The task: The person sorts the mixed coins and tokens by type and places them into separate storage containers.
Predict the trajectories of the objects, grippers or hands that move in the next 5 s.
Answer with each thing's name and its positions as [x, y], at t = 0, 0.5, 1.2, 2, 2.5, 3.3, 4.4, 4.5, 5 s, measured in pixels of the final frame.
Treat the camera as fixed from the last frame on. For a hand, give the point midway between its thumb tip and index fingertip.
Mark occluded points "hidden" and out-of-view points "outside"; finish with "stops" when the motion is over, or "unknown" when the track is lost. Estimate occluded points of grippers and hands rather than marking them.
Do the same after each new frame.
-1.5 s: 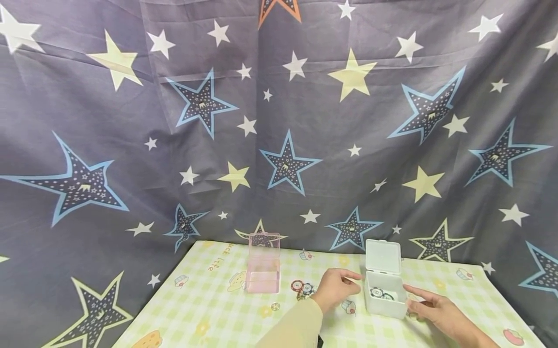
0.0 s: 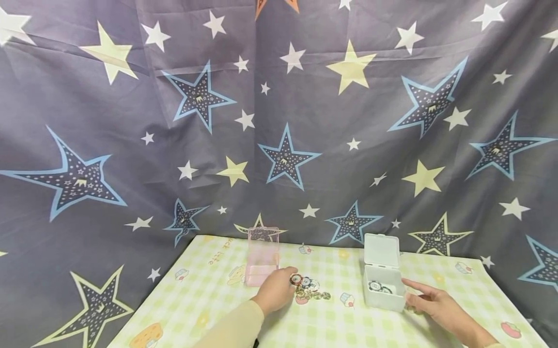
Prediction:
red poker chip: [296, 278] [297, 279] [300, 285] [302, 287] [308, 278] [335, 275] [365, 280] stops
left hand: [288, 278] [291, 277] [296, 284] [294, 283] [301, 274] [326, 272] [355, 277] stops

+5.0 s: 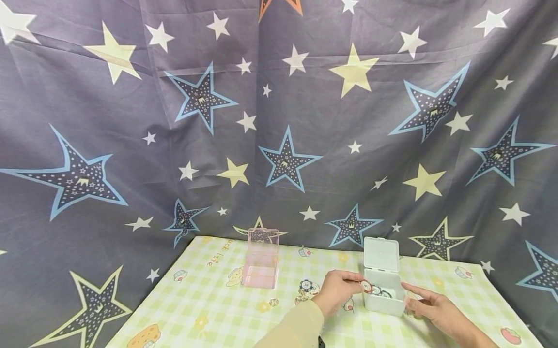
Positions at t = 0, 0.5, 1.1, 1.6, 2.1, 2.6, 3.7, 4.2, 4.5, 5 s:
blue poker chip: [306, 285] [306, 285] [306, 285] [306, 285] [306, 285] [306, 285] [308, 286] [323, 279] [343, 280] [362, 285]
left hand: [357, 282] [358, 282] [352, 281] [311, 276] [302, 278] [299, 283] [301, 280] [315, 277] [333, 278] [352, 283]

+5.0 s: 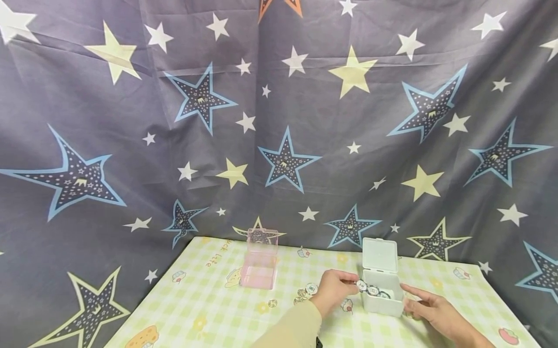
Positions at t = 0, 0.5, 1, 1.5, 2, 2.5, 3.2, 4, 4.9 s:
left hand: [351, 284] [356, 284] [357, 286] [356, 285] [325, 276] [305, 271] [304, 286] stops

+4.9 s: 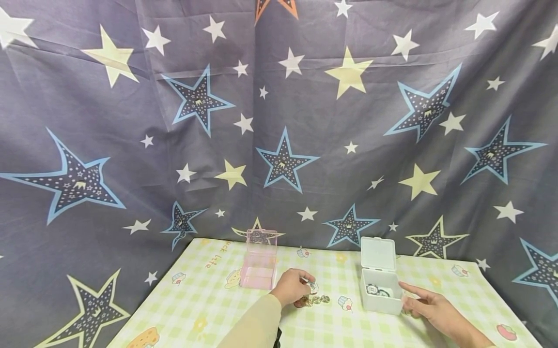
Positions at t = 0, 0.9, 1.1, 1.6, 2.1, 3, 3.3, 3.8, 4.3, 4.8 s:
white poker chip: [313, 286] [328, 277] [344, 277] [362, 283] hidden hidden hidden hidden hidden hidden
left hand: [304, 285] [318, 275] [334, 276] [351, 282] [354, 281] [299, 276] [250, 270] [234, 270] [237, 266] [238, 267]
right hand: [394, 286] [394, 286] [394, 286] [394, 287] [394, 286] [394, 286] [395, 286] [390, 268] [324, 282] [315, 292]

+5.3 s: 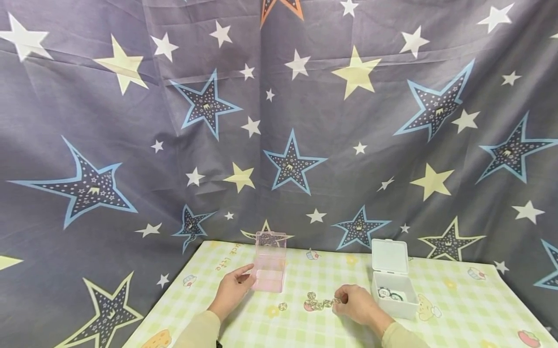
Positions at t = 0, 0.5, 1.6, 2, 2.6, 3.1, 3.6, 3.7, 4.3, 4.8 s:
metal coin: [336, 303] [337, 303] [336, 308] [338, 306] [339, 308] [338, 309] [309, 286] [300, 281] [277, 273] [269, 274]
right hand: [326, 300] [328, 302] [330, 304] [331, 305] [333, 306] [331, 306] [302, 284] [293, 280] [271, 271] [271, 274]

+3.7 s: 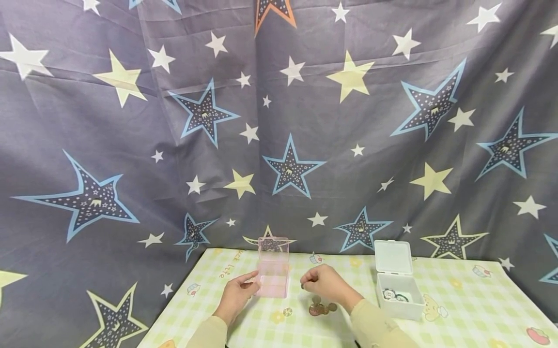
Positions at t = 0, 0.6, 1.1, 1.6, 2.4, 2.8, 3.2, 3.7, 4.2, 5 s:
metal coin: [303, 285] [280, 278] [272, 279] stops
right hand: [296, 284] [274, 276] [274, 279] [276, 283] [280, 310] [280, 311] [281, 312] [282, 310] [281, 311] [287, 314]

